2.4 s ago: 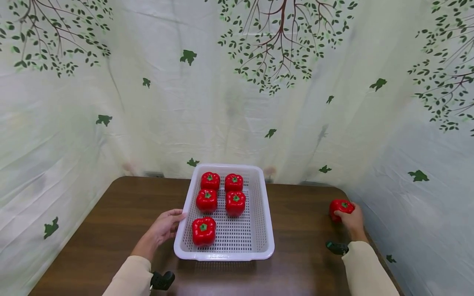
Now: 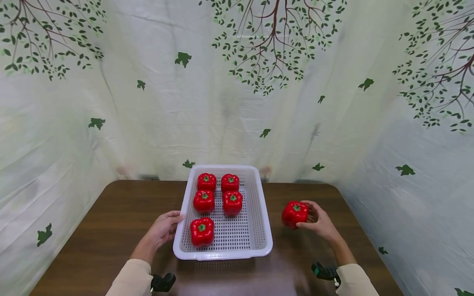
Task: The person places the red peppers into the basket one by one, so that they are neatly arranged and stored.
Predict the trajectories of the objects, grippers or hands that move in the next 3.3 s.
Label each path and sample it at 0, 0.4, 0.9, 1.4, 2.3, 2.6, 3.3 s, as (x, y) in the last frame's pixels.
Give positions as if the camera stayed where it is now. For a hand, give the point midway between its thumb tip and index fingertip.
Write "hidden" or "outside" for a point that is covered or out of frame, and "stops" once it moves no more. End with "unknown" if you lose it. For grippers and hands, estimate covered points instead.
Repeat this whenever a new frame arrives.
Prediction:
red bell pepper: (295, 215) (291, 214) (285, 210) (276, 208) (254, 209) (248, 215) (240, 222)
right hand: (292, 212) (289, 210) (283, 208) (274, 205) (250, 205) (242, 209) (236, 218)

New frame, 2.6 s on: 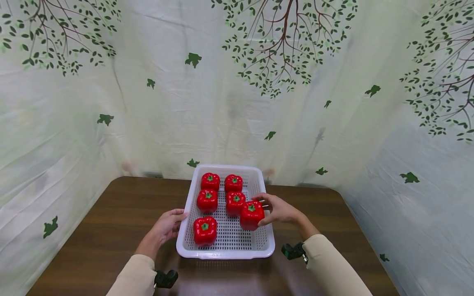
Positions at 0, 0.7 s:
red bell pepper: (252, 215) (244, 223)
right hand: (247, 210) (240, 218)

